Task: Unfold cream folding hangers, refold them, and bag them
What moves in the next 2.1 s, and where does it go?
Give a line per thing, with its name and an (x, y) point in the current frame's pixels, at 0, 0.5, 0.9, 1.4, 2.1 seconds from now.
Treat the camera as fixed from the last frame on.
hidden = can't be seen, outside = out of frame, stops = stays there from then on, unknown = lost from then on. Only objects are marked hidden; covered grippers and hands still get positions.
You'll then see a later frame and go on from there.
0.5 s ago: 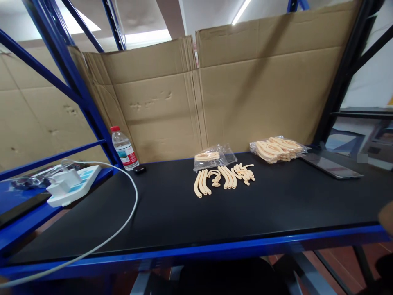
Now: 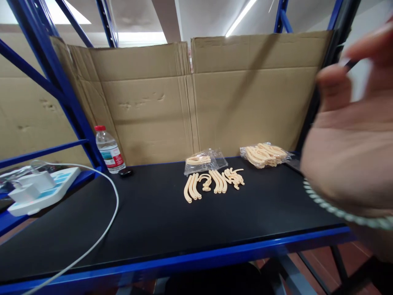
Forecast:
cream folding hanger: (198, 160) (198, 160) (199, 161) (204, 158) (204, 185)

